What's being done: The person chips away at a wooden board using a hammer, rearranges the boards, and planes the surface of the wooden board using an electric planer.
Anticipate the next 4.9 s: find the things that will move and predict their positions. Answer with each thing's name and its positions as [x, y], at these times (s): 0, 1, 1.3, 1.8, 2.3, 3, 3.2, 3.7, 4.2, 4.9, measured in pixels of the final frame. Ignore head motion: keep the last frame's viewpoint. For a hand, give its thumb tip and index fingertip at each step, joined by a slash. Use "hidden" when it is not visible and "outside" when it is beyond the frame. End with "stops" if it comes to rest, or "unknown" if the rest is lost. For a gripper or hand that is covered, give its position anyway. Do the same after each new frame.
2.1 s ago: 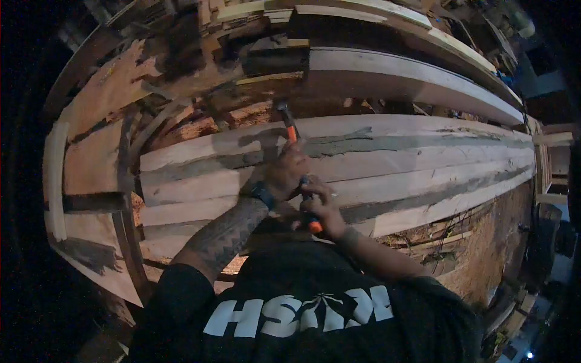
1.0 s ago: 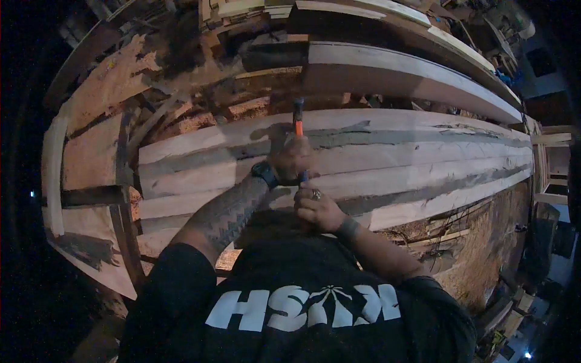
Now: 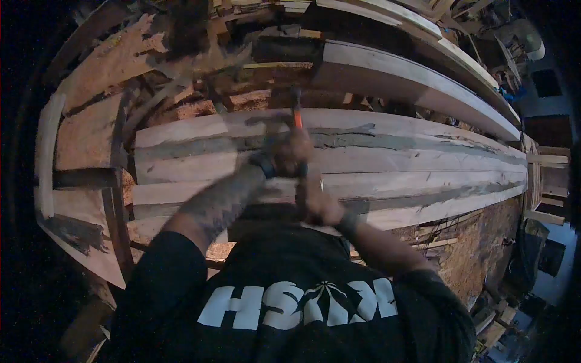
orange and black claw hammer: [299, 141] [317, 144] [347, 200] [345, 213] [344, 208] [282, 192] [290, 201] [341, 192] [338, 199] [334, 199]
thin dark strip of wood: [352, 130] [352, 130] [352, 130] [368, 130] [340, 116] [250, 124] hidden hidden hidden hidden
left hand: [307, 156]/[303, 150] [300, 140]/[304, 129] [345, 120]/[341, 109] [365, 139]/[348, 133] [341, 109]/[336, 123] [210, 72]/[229, 89] [102, 72]/[124, 83] [43, 125]/[33, 119] [283, 247]/[303, 237] [264, 281]/[269, 276]
right hand: [299, 207]/[300, 191] [332, 180]/[336, 162] [364, 254]/[363, 237] [367, 259]/[367, 242] [359, 237]/[361, 229] [292, 205]/[290, 206] [299, 215]/[295, 214] [336, 214]/[334, 211] [341, 246]/[348, 235] [334, 237]/[342, 229]

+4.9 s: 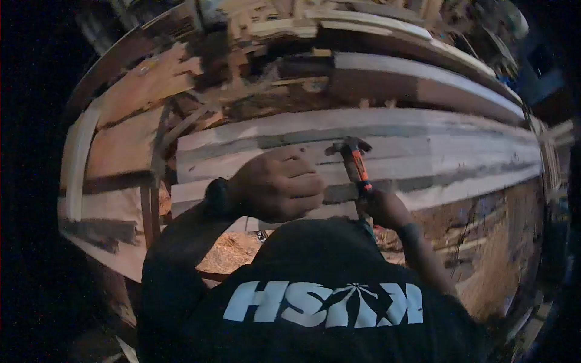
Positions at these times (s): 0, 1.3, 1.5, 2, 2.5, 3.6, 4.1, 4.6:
orange and black claw hammer: [360, 172] [147, 214] hidden hidden hidden hidden hidden hidden
left hand: [306, 206]/[311, 196] [139, 204]/[141, 201] [193, 180]/[194, 179] [326, 163]/[324, 160] [472, 193]/[473, 188] [559, 252]/[557, 259] [504, 263]/[503, 262] [522, 198]/[521, 195]
right hand: [364, 206]/[371, 200] [368, 206]/[371, 206] [378, 228]/[380, 225] [408, 258]/[413, 257] [421, 290]/[417, 299] [467, 285]/[463, 289] [451, 293]/[448, 294] [470, 301]/[467, 302]

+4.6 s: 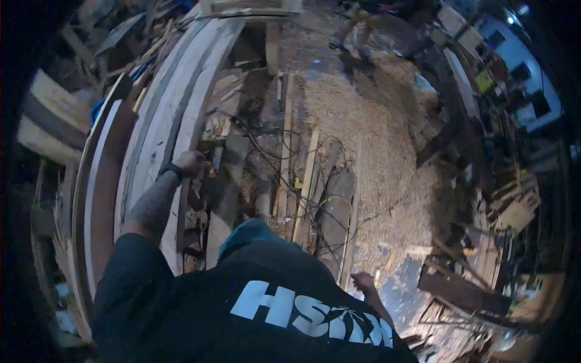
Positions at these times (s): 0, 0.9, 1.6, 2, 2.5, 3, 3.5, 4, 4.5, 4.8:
blue electric planer: [96, 111] [96, 111] [96, 111] [96, 111] [97, 117] [101, 82] [150, 21] [192, 4] [225, 18] [219, 27]
left hand: [205, 169]/[203, 163] [180, 100]/[170, 97] [174, 89]/[160, 96] [152, 95]/[141, 104] [155, 99]/[141, 107] [157, 103]/[143, 109] [155, 106]/[142, 110] [154, 109]/[143, 113] [152, 98]/[141, 104] outside
right hand: [351, 276]/[352, 277] [308, 123]/[306, 123] [230, 34]/[234, 35] [149, 43]/[149, 45] [98, 111]/[95, 114] [99, 74]/[95, 76] [150, 13]/[146, 12] outside [231, 10]/[230, 9] [225, 21]/[222, 23]

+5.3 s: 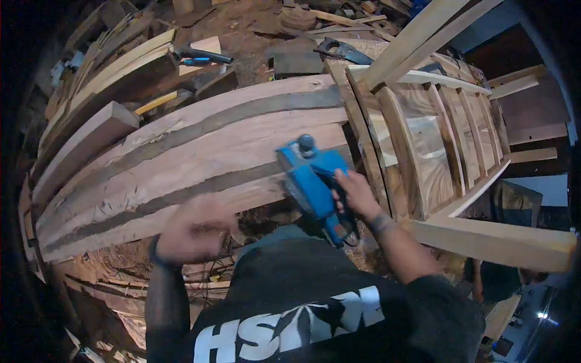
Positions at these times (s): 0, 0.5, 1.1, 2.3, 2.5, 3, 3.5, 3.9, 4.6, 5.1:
blue electric planer: [315, 184] [389, 190] [377, 182] [370, 177] [370, 182] [347, 155] [351, 171] [328, 151] [301, 179] [251, 166]
left hand: [224, 249]/[232, 230] [309, 159]/[310, 149] [277, 206]/[278, 199] [215, 174]/[196, 164] [215, 175]/[196, 165] [214, 173]/[196, 164] [215, 174]/[196, 164] [215, 174]/[196, 164] [195, 182]/[177, 175] [172, 197]/[156, 198]
right hand: [334, 172]/[333, 184] [402, 192]/[400, 202] [389, 185]/[386, 188] [379, 180]/[379, 180] [387, 187]/[384, 186] [361, 153]/[361, 159] [369, 170]/[368, 173] [341, 146]/[340, 149] [314, 171]/[315, 167] [257, 155]/[263, 155]

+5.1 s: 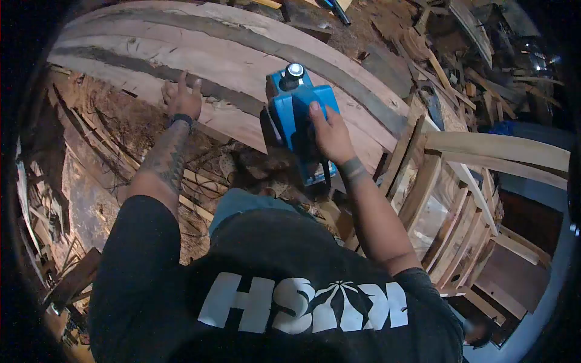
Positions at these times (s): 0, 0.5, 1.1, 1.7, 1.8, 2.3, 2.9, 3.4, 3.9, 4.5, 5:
blue electric planer: [300, 116] [306, 134] [306, 143] [333, 155] [332, 142] [339, 174] [351, 191] [353, 208] [353, 183] [339, 162] [327, 143]
right hand: [314, 112]/[314, 116] [318, 130]/[317, 133] [316, 142]/[318, 143] [348, 161]/[347, 162] [349, 145]/[348, 150] [356, 183]/[354, 184] [370, 200]/[366, 200] [369, 221]/[366, 220] [361, 201]/[370, 193] [353, 172]/[359, 170] [339, 149]/[342, 148]

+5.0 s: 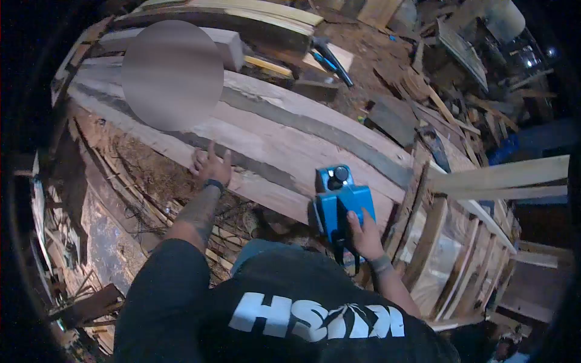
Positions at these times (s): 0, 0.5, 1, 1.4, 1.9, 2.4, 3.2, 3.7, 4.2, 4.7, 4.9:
blue electric planer: [342, 205] [338, 192] [309, 178] [309, 177] [313, 174] stops
long wooden board with grey stripe: [243, 102] [243, 102] [243, 102] [243, 102] [243, 102] [236, 102] [242, 93] [239, 93] [218, 64] stops
left hand: [228, 153]/[211, 141] [227, 153]/[210, 141] [227, 153]/[211, 141] [228, 155]/[211, 142] [228, 154]/[211, 140] [228, 157]/[211, 143] [228, 156]/[210, 142] [227, 155]/[210, 142] [227, 156]/[209, 143] [192, 270]/[190, 263] [180, 284]/[180, 283]
right hand: [352, 214]/[355, 210] [344, 196]/[349, 196] [316, 178]/[322, 180] [317, 176]/[323, 178] [363, 190]/[366, 190] [400, 188]/[404, 183] [415, 165]/[406, 163] [404, 168]/[411, 163] [251, 156]/[252, 130] [168, 152]/[174, 129] [167, 152]/[173, 127]

